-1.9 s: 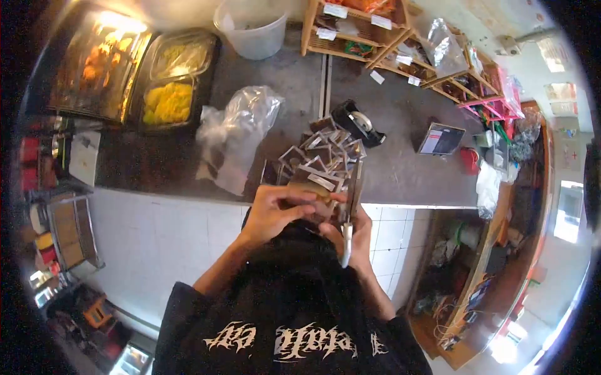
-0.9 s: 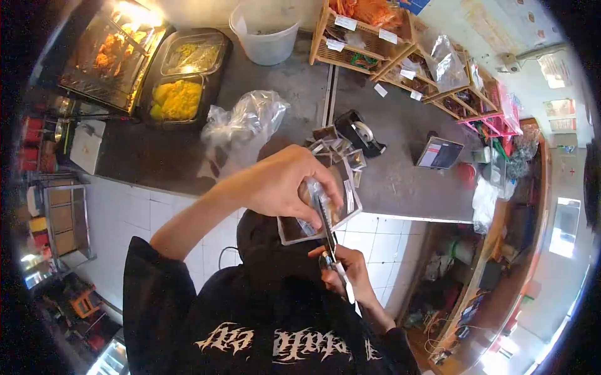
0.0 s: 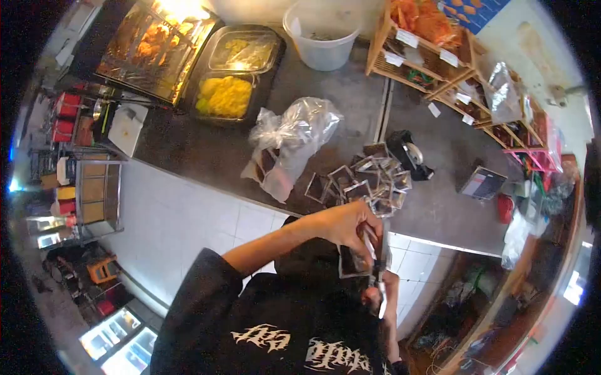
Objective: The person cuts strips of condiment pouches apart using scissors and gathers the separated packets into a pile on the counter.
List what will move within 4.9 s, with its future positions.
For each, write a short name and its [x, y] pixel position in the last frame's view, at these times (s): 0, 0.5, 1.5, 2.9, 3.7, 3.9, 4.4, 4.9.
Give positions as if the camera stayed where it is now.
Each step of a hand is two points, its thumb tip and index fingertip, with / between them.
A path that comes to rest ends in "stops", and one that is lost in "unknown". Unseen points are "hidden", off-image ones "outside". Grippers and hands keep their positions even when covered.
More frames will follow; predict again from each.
metal kitchen scissors: [378, 270] [397, 277] [347, 220] [376, 293] [378, 295] [381, 295] [405, 279] [415, 242]
strip of brown sauce pouches: [269, 164] [267, 159] [274, 189] [389, 277] [401, 295] [404, 297] [466, 306] [421, 257]
left hand: [366, 262]/[380, 248] [269, 162]/[265, 159] [247, 178]/[238, 160] [354, 268]/[378, 242] [363, 291]/[389, 265] [367, 292]/[387, 271] [388, 273]/[406, 251] [353, 244]/[368, 219]
right hand: [367, 290]/[373, 269] [392, 289]/[387, 274] [322, 230]/[325, 209] [385, 316]/[354, 293] [379, 321]/[356, 299] [388, 321]/[356, 296] [401, 311]/[379, 277] [379, 243]/[397, 227]

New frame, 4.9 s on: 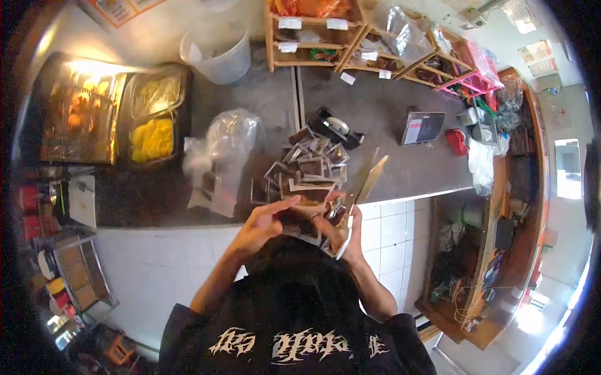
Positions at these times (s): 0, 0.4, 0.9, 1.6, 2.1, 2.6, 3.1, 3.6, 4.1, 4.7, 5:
metal kitchen scissors: [350, 204] [350, 256] [331, 262] [320, 253] [371, 222] [338, 244] [324, 257] [326, 258] [319, 244] [352, 200] [342, 235]
strip of brown sauce pouches: [305, 211] [291, 219] [295, 222] [298, 228] [318, 198] [292, 229] [282, 226] [292, 238] [290, 239] [310, 203] [286, 217]
left hand: [285, 227]/[296, 200] [294, 220]/[297, 208] [303, 236]/[317, 210] [304, 247]/[323, 221] [312, 241]/[327, 213] [293, 226]/[295, 215] [292, 233]/[308, 205] [304, 254]/[322, 228] [302, 254]/[325, 231] [294, 240]/[303, 204] [289, 216]/[292, 203]
right hand: [314, 218]/[326, 197] [341, 286]/[335, 245] [326, 289]/[315, 263] [320, 280]/[306, 260] [353, 225]/[354, 209] [315, 256]/[322, 226] [328, 286]/[312, 262] [318, 284]/[312, 264] [314, 271]/[306, 252] [317, 207]/[327, 189] [331, 250]/[328, 222]

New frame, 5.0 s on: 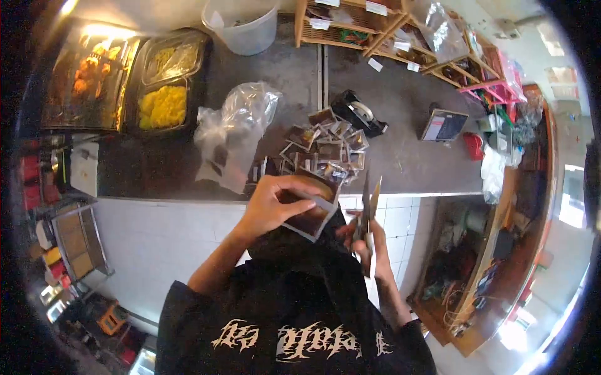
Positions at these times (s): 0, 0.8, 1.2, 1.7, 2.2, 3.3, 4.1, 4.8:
metal kitchen scissors: [366, 230] [352, 252] [350, 250] [345, 248] [367, 221] [286, 193] [380, 215] [349, 268]
strip of brown sauce pouches: [310, 204] [322, 199] [329, 207] [324, 215] [324, 194] hidden hidden hidden
strip of brown sauce pouches: hidden hidden hidden hidden [204, 158] [203, 182] [310, 223] [318, 220]
left hand: [313, 204]/[318, 190] [324, 215]/[350, 182] [332, 231]/[358, 202] [327, 239]/[347, 213] [334, 198]/[344, 172] [193, 175]/[179, 165] [310, 221]/[316, 217] [323, 235]/[358, 208]
right hand: [356, 245]/[351, 213] [351, 279]/[335, 253] [353, 276]/[332, 256] [343, 275]/[327, 252] [371, 220]/[350, 220] [270, 204]/[265, 190] [346, 226]/[355, 195] [350, 298]/[328, 259]

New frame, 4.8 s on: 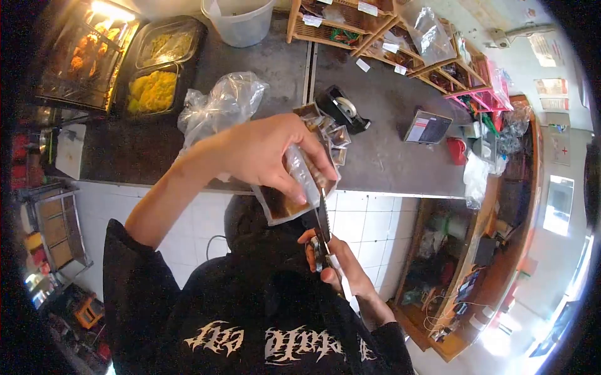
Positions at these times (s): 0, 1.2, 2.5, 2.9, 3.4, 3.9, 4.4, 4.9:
metal kitchen scissors: [325, 247] [337, 211] [322, 241] [323, 243] [323, 239] [325, 218] [362, 169] [327, 238]
strip of brown sauce pouches: [293, 187] [310, 188] [283, 189] [286, 192] [286, 195] [295, 211] [303, 175] [267, 183]
left hand: [297, 204]/[334, 178] [312, 212]/[341, 191] [288, 202]/[315, 174] [286, 209]/[316, 179] [294, 215]/[311, 189] [304, 221]/[317, 203] [282, 212]/[300, 171] [273, 175]/[279, 159]
right hand: [325, 277]/[303, 241] [329, 252]/[310, 224] [326, 264]/[303, 239] [321, 269]/[305, 248] [322, 265]/[300, 246] [326, 236]/[308, 215] [323, 173]/[339, 158] [333, 265]/[308, 231]

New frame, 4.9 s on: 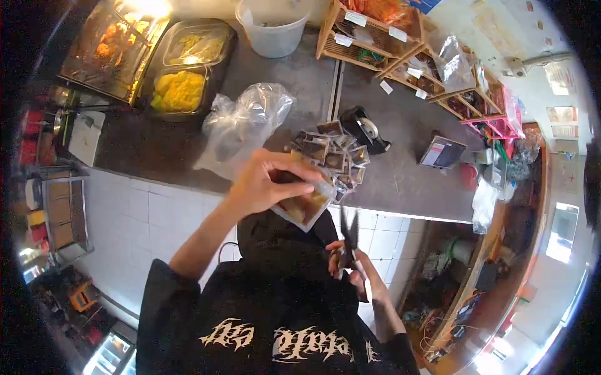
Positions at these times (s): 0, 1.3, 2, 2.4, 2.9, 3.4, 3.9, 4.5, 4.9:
metal kitchen scissors: [350, 253] [351, 257] [352, 228] [402, 206] [357, 242] [340, 250] [339, 250] [354, 232] [380, 230]
strip of brown sauce pouches: [303, 199] [325, 221] [346, 196] [359, 183] [310, 187] [316, 199] [321, 223] [323, 209] hidden
left hand: [309, 192]/[316, 178] [338, 235]/[354, 213] [344, 222]/[369, 191] [326, 237]/[351, 212] [314, 198]/[320, 182] [317, 218]/[344, 191] [323, 240]/[349, 214] [332, 217]/[340, 198] [248, 138]/[247, 143]
right hand: [355, 278]/[331, 246] [356, 287]/[325, 259] [350, 253]/[323, 234] [377, 195]/[383, 180] [342, 265]/[339, 228] [334, 281]/[323, 251] [341, 277]/[321, 252] [356, 232]/[337, 232] [389, 230]/[361, 229]

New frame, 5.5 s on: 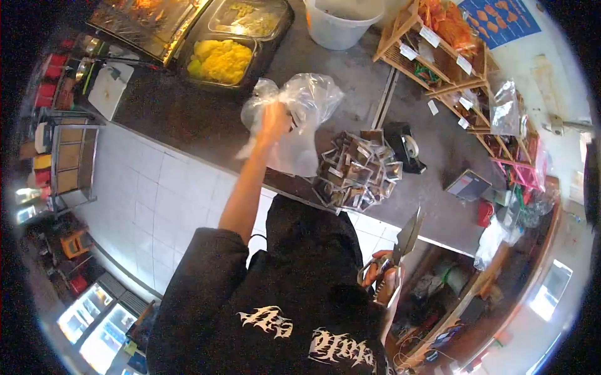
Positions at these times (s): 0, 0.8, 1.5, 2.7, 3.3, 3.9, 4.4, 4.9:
metal kitchen scissors: [395, 260] [377, 238] [441, 190] [382, 275] [383, 270] [437, 242] [392, 274] [381, 282]
strip of brown sauce pouches with white labels: [285, 119] [271, 95] [367, 207] [377, 234] [374, 245] [409, 205] [362, 230] [376, 248]
left hand: [287, 119]/[285, 116] [280, 59]/[275, 54] [359, 233]/[370, 225] [379, 254]/[402, 236] [377, 265]/[399, 247] [378, 268]/[411, 249] [366, 235]/[378, 219] [379, 258]/[401, 239]
right hand: [395, 270]/[374, 255] [376, 256]/[351, 221] [399, 187]/[415, 168] [379, 304]/[357, 269] [385, 302]/[358, 270] [426, 230]/[430, 213] [376, 292]/[379, 254] [368, 309]/[361, 282]

